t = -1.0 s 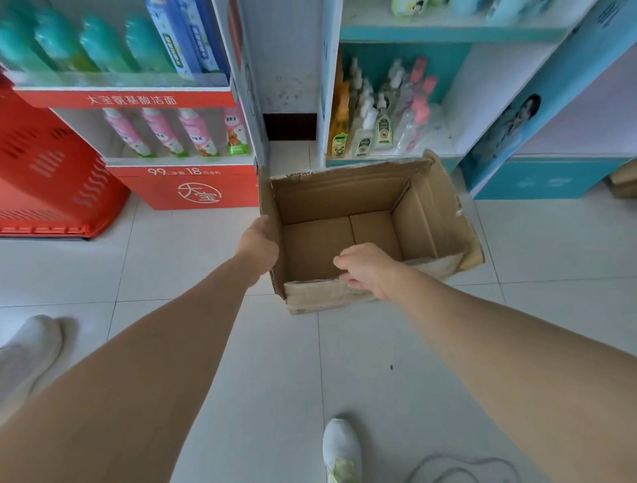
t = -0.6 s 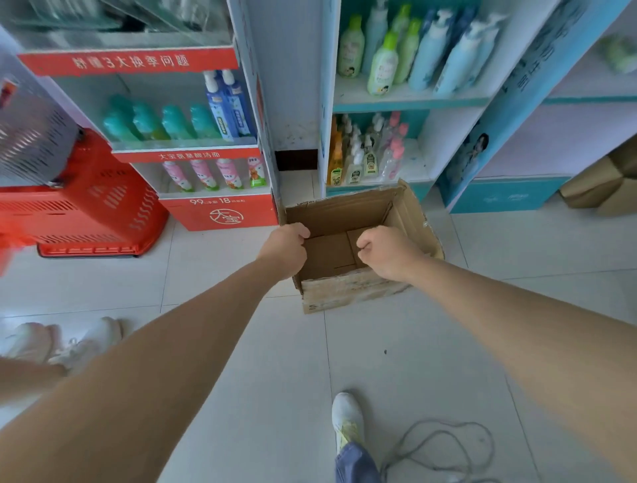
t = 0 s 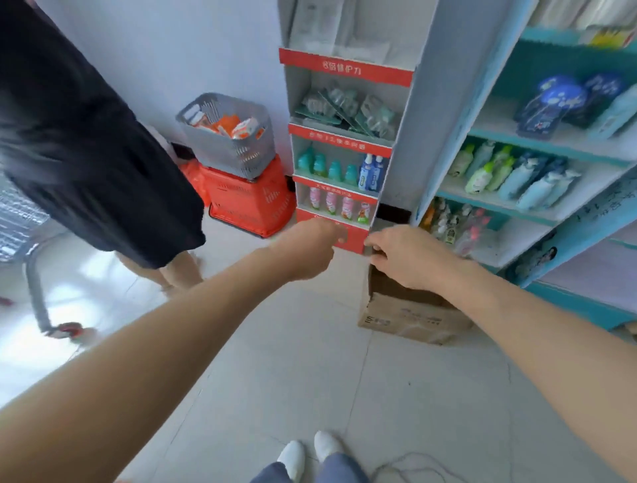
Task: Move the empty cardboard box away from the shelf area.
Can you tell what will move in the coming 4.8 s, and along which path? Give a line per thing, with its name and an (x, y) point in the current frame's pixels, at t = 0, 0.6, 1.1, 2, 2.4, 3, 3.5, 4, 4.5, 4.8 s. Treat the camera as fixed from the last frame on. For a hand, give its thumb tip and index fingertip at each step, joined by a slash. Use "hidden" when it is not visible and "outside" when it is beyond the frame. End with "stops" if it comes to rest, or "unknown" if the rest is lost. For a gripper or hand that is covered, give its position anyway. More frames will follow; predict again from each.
left hand: (328, 241)/(345, 232) outside unknown
right hand: (369, 249)/(365, 248) outside unknown

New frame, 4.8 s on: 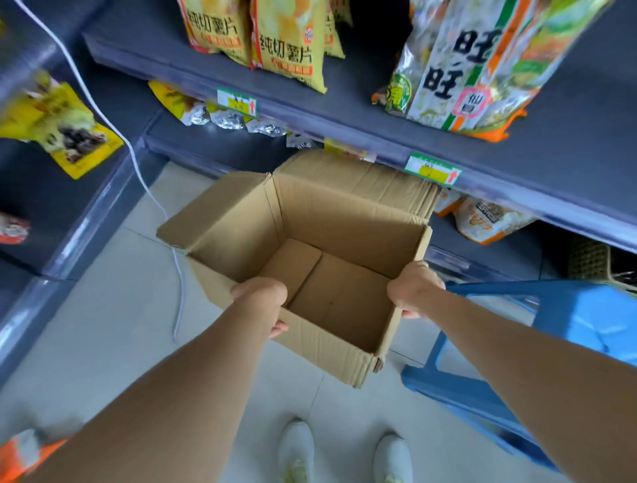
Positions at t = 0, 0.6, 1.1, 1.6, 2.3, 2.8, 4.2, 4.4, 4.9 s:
open empty brown cardboard box with flaps: (311, 264) (192, 357) hidden hidden hidden hidden hidden hidden hidden
left hand: (275, 304)/(267, 306) outside/(25, 370) unknown

